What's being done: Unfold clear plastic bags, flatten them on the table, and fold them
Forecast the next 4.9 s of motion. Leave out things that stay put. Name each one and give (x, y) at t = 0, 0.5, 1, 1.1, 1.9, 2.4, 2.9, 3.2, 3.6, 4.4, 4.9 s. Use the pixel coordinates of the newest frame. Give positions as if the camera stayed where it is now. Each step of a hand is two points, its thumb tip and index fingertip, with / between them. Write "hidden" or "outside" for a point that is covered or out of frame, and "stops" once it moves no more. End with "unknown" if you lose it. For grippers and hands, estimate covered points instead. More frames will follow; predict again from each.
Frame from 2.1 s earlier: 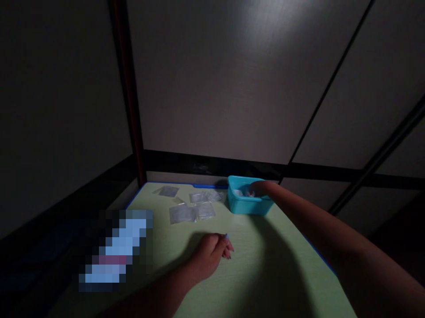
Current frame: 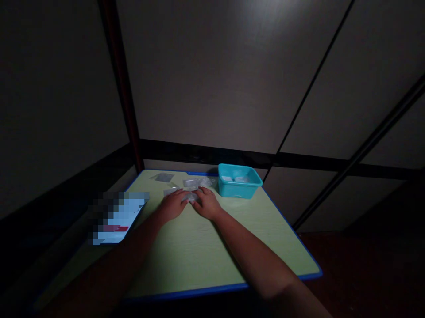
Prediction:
clear plastic bag: (191, 197) (189, 195) (190, 196) (190, 196) (190, 196) (189, 196) (190, 196) (192, 192) (198, 187) (199, 188) (196, 193)
right hand: (192, 204)/(192, 192) (190, 207)/(189, 198) (191, 207)/(190, 197) (191, 206)/(191, 197) (192, 206)/(191, 197) (192, 206)/(191, 197) (192, 206)/(191, 196) (200, 192)/(197, 187) (201, 186)/(199, 183) (219, 176)/(218, 181) (218, 176)/(217, 184)

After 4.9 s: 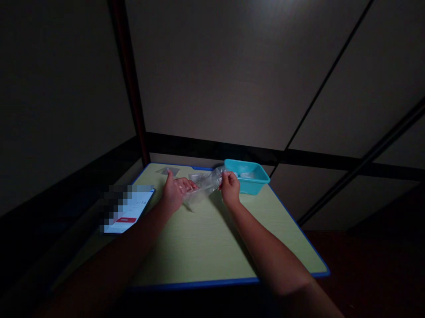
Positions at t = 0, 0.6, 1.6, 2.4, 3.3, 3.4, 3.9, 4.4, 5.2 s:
clear plastic bag: (203, 187) (204, 208) (202, 200) (215, 201) (203, 224) (204, 228) (210, 233) (214, 232) (212, 237)
left hand: (173, 167)/(188, 185) (214, 200)/(208, 202) (198, 179)/(197, 188) (204, 188)/(204, 192) (204, 197)/(201, 199) (209, 200)/(204, 204) (217, 205)/(210, 209) (215, 224)/(221, 216) (211, 226)/(217, 209)
right hand: (224, 171)/(223, 179) (207, 181)/(212, 193) (216, 175)/(217, 187) (225, 182)/(227, 185) (222, 192)/(224, 192) (219, 200)/(222, 193) (218, 210)/(218, 206) (223, 209)/(220, 205) (226, 210)/(222, 206)

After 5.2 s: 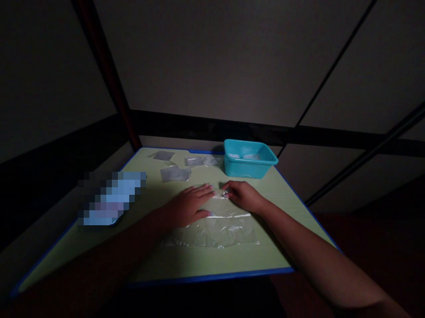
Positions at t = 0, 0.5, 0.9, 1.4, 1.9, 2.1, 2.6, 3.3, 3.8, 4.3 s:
clear plastic bag: (211, 224) (206, 229) (206, 229) (206, 229) (206, 228) (206, 227) (209, 212) stops
left hand: (209, 213)/(217, 195) (213, 209)/(214, 197) (207, 202)/(208, 197) (209, 204)/(208, 198) (206, 201)/(197, 196) (203, 195)/(193, 190) (205, 190)/(205, 182) (205, 204)/(214, 194) stops
right hand: (227, 196)/(222, 192) (218, 203)/(214, 202) (221, 201)/(216, 197) (221, 201)/(220, 201) (222, 200)/(221, 201) (223, 199)/(222, 201) (229, 190)/(229, 191) (213, 210)/(215, 212) (204, 238)/(208, 228) (215, 212)/(218, 214)

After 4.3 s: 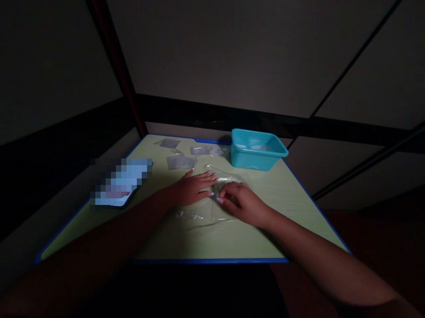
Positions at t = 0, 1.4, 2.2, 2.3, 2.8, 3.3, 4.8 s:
clear plastic bag: (211, 200) (213, 205) (212, 215) (213, 215) (212, 217) (214, 216) (208, 210)
left hand: (211, 194)/(219, 181) (202, 184)/(198, 174) (212, 167)/(215, 178) (214, 174)/(217, 182) (205, 183)/(205, 182) (218, 209)/(226, 187) (215, 206)/(219, 177)
right hand: (219, 201)/(222, 203) (228, 219)/(221, 176) (229, 228)/(217, 179) (229, 231)/(216, 180) (232, 228)/(220, 179) (228, 188)/(224, 172) (229, 220)/(221, 178)

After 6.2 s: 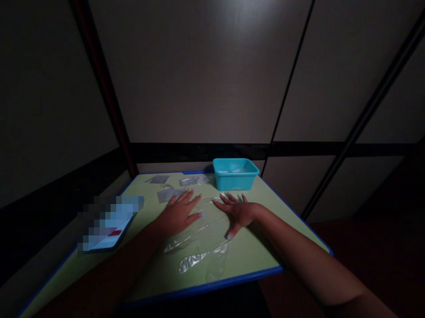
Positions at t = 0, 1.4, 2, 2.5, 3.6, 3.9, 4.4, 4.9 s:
left hand: (200, 214)/(200, 197) (203, 225)/(199, 202) (201, 215)/(201, 200) (200, 216)/(201, 201) (206, 224)/(206, 203) (206, 225)/(204, 204) (208, 226)/(205, 201) (208, 238)/(208, 204)
right hand: (229, 242)/(214, 201) (208, 225)/(204, 203) (208, 233)/(202, 205) (212, 219)/(210, 199) unknown

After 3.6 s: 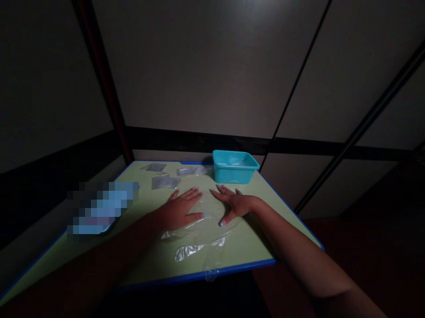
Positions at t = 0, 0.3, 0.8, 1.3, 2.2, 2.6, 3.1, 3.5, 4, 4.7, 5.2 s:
left hand: (202, 215)/(203, 194) (202, 216)/(201, 195) (204, 217)/(202, 192) (204, 229)/(205, 195) (194, 235)/(204, 197) (201, 223)/(204, 197) (198, 216)/(198, 194) (198, 216)/(198, 195) (198, 213)/(200, 192) (199, 221)/(200, 196) (200, 216)/(200, 192)

